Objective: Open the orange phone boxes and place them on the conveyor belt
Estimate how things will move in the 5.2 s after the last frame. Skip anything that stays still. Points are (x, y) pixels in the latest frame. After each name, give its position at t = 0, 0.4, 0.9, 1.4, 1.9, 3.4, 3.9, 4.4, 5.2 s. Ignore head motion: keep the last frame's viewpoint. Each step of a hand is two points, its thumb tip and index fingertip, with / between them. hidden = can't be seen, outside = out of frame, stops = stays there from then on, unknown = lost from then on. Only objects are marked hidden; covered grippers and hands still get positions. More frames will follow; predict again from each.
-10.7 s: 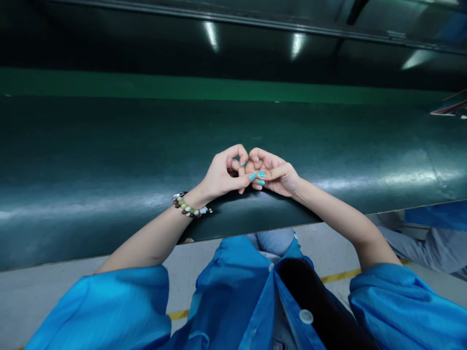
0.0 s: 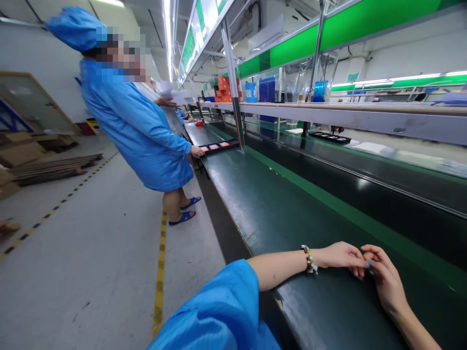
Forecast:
left hand: (374, 269)/(365, 271) (371, 274)/(366, 277) (368, 267)/(363, 269) (356, 258)/(356, 262) (355, 258)/(353, 261) (358, 266)/(360, 272) (350, 261)/(346, 261) outside (452, 316)/(454, 289)
right hand: (367, 258)/(364, 249) (368, 258)/(362, 252) (366, 257)/(365, 252) (357, 257)/(360, 252) (356, 259)/(361, 256) (357, 257)/(361, 259) (359, 259)/(362, 260) unknown

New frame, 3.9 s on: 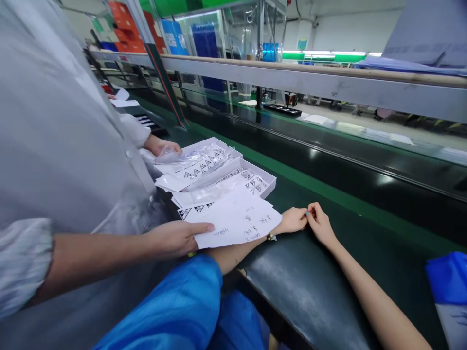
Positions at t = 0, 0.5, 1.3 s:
left hand: (300, 217)/(297, 218) (355, 308)/(357, 299) (360, 232)/(362, 216)

